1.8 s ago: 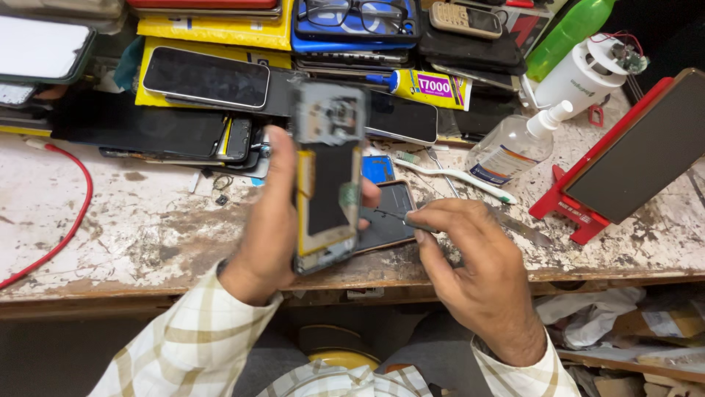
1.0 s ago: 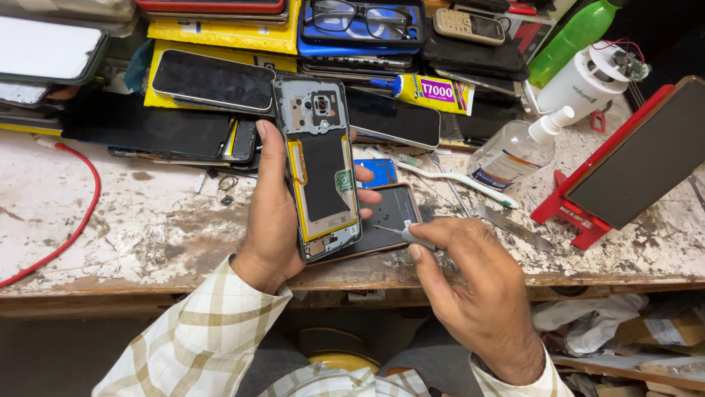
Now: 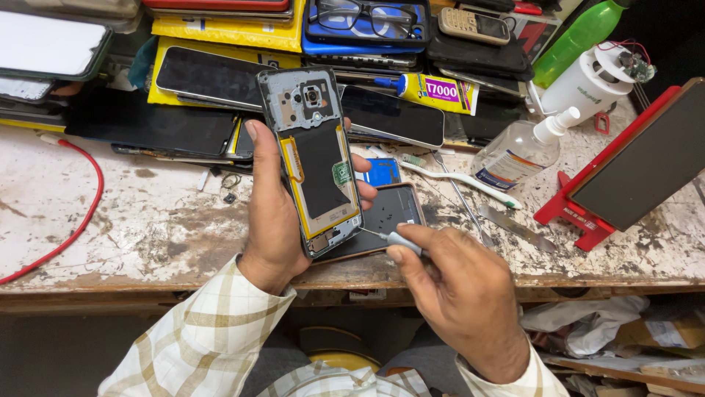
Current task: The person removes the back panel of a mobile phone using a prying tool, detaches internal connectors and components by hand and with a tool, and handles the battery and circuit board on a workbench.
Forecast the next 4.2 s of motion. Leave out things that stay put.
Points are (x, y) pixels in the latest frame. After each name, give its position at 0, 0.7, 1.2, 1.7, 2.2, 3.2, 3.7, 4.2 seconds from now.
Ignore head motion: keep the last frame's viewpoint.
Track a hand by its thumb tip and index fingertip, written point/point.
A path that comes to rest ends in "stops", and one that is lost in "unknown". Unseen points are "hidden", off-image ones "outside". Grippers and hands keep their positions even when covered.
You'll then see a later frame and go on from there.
opened smartphone with exposed battery: (312, 163) (314, 163) (315, 161) (315, 160) (357, 184) (341, 178) (339, 173) (335, 168)
small silver precision screwdriver: (404, 244) (400, 234) (401, 229) (401, 231) (415, 227) (404, 253) (409, 245) (408, 236)
left hand: (246, 128)/(347, 126) (250, 125)/(347, 123) (251, 122)/(346, 122) (253, 119)/(349, 123) (315, 142)/(388, 167) (287, 132)/(370, 150) (283, 130)/(368, 148) (279, 128)/(365, 146)
right hand: (399, 252)/(402, 227) (409, 240)/(407, 210) (414, 239)/(413, 207) (405, 241)/(401, 226) (416, 240)/(413, 223) (406, 262)/(407, 240) (413, 257)/(416, 225) (411, 248)/(417, 225)

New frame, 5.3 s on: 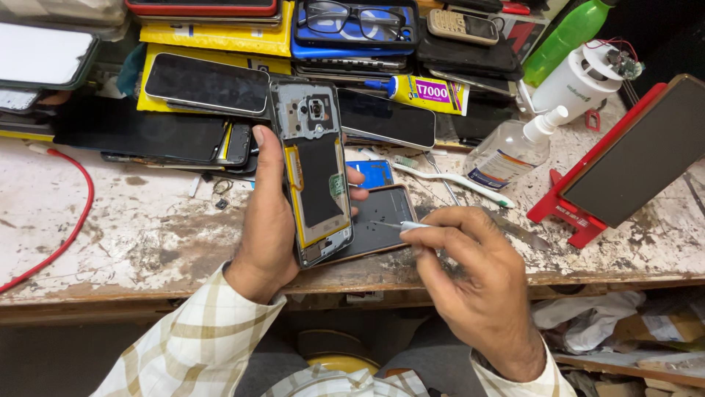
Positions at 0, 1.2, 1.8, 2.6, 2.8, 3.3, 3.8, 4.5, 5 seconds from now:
opened smartphone with exposed battery: (312, 173) (327, 180) (330, 178) (324, 175) (325, 173) (329, 172) stops
small silver precision screwdriver: (414, 227) (386, 256) (378, 251) (386, 245) (386, 244) (391, 243) (416, 226) (410, 265) (396, 262)
left hand: (254, 132)/(344, 150) (265, 135)/(360, 150) (275, 136)/(360, 158) (266, 131)/(355, 154) (272, 128)/(359, 164) (276, 130)/(356, 154) (283, 138)/(356, 162) (275, 132)/(365, 152) (268, 131)/(363, 152)
right hand: (422, 251)/(413, 233) (393, 269)/(390, 249) (379, 253)/(381, 234) (385, 257)/(384, 210) (383, 261)/(387, 223) (387, 258)/(394, 222) (422, 244)/(418, 226) (418, 275)/(417, 254) (399, 273)/(403, 253)

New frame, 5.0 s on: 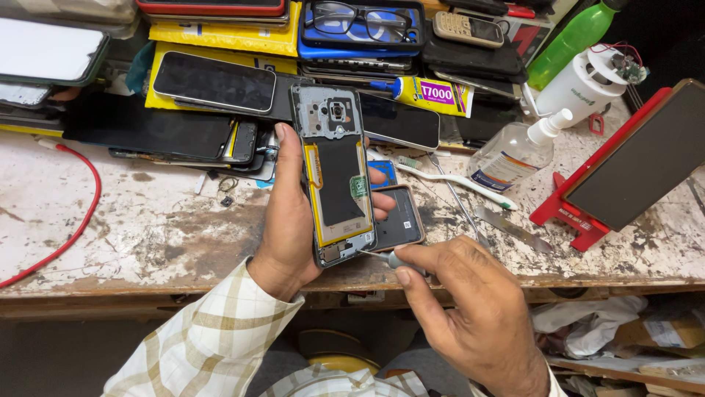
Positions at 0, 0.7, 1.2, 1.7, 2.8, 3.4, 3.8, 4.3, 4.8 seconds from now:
opened smartphone with exposed battery: (334, 176) (332, 174) (334, 171) (332, 172) (366, 194) (340, 176) (339, 175) (338, 175) (332, 174)
small silver precision screwdriver: (400, 261) (395, 259) (396, 251) (394, 257) (417, 228) (402, 269) (396, 267) (390, 263) (389, 257)
left hand: (273, 130)/(367, 151) (276, 130)/(362, 153) (277, 125)/(358, 146) (275, 127)/(359, 152) (338, 146)/(395, 185) (281, 127)/(370, 149) (284, 128)/(370, 151) (287, 127)/(365, 151) (276, 127)/(361, 149)
right hand: (403, 272)/(407, 252) (388, 277)/(392, 242) (403, 258)/(398, 228) (404, 261)/(399, 226) (422, 249)/(419, 227) (407, 281)/(407, 257) (392, 279)/(396, 252) (393, 275)/(392, 249) (399, 251)/(395, 232)

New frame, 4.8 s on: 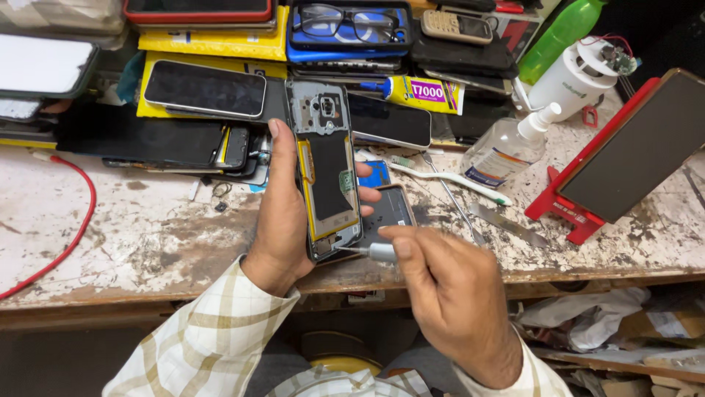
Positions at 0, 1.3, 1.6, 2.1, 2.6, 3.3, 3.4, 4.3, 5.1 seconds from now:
opened smartphone with exposed battery: (325, 173) (328, 181) (353, 194) (339, 181) (336, 176) (333, 174) (333, 173) (327, 170) (335, 172)
small silver precision screwdriver: (382, 251) (414, 233) (402, 232) (376, 261) (360, 255) (370, 247) (361, 254) (361, 249) (367, 253)
left hand: (268, 128)/(353, 148) (280, 135)/(352, 158) (323, 148)/(381, 187) (288, 130)/(364, 158) (287, 130)/(361, 153) (281, 127)/(357, 154) (283, 128)/(356, 147) (274, 126)/(352, 146) (282, 126)/(360, 148)
right hand: (392, 245)/(388, 227) (422, 253)/(413, 229) (411, 251)/(401, 228) (386, 274)/(384, 250) (367, 272)/(365, 249) (377, 255)/(371, 229) (376, 262)/(368, 239) (367, 268)/(368, 244) (369, 267)/(378, 251)

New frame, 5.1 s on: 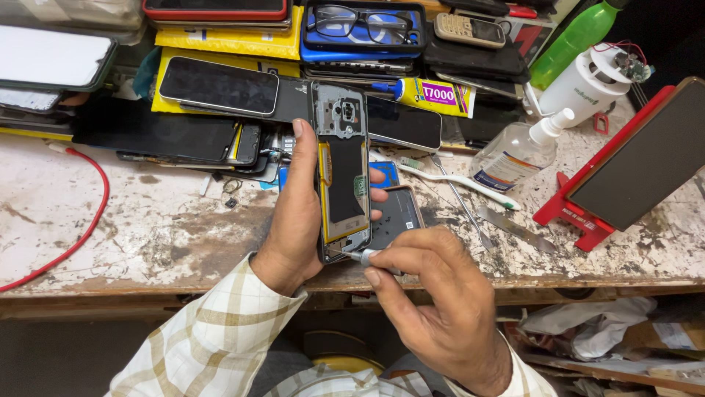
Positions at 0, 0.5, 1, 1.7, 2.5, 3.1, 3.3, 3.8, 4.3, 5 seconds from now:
opened smartphone with exposed battery: (342, 174) (339, 182) (356, 190) (335, 173) (332, 173) (330, 171) (329, 170) (331, 166) (329, 174) (350, 194)
small silver precision screwdriver: (372, 258) (420, 233) (438, 234) (370, 262) (369, 265) (370, 261) (371, 258) (377, 253) (412, 238) (479, 216)
left hand: (290, 127)/(367, 150) (300, 137)/(367, 165) (324, 148)/(383, 178) (280, 130)/(359, 150) (280, 128)/(357, 148) (277, 129)/(356, 149) (275, 125)/(356, 146) (279, 122)/(357, 142) (280, 128)/(353, 152) (311, 146)/(382, 177)
right hand: (374, 272)/(384, 257) (415, 244)/(423, 230) (435, 247)/(443, 232) (371, 280)/(376, 262) (369, 271)/(368, 241) (382, 265)/(376, 238) (378, 263)/(379, 233) (380, 260)/(377, 235) (422, 254)/(413, 237) (486, 225)/(488, 210)

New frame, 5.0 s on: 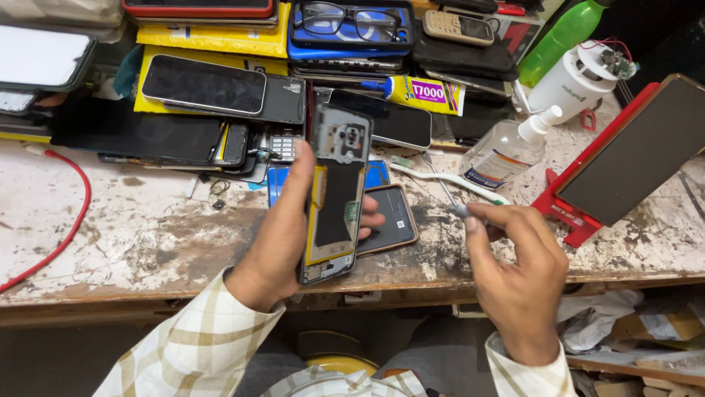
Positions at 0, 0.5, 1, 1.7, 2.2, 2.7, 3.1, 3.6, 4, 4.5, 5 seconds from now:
opened smartphone with exposed battery: (334, 195) (326, 199) (330, 197) (341, 208) (357, 252) (365, 229) (361, 215) stops
small silver precision screwdriver: (464, 213) (443, 218) (435, 212) (441, 215) (441, 215) (441, 215) (441, 215) hidden hidden hidden hidden
flat metal prying blade: (498, 225) (498, 225) (498, 225) (498, 225) (504, 207) (510, 189) (496, 195) (479, 210) (459, 203) (451, 198) (448, 198)
left hand: (292, 147)/(366, 177) (261, 145)/(363, 166) (268, 141)/(375, 162) (307, 161)/(377, 188) (358, 222)/(382, 215) (351, 240)/(375, 213) (349, 231)/(360, 206) (350, 228)/(355, 198) stops
right hand: (470, 222)/(472, 207) (435, 222)/(456, 221) (437, 223)/(451, 220) (475, 220)/(482, 204) (475, 207)/(482, 195) (489, 198)/(486, 183) (466, 211)/(458, 187) (446, 216)/(439, 200) (445, 216)/(434, 195) (444, 216)/(440, 201) (446, 222)/(436, 201)

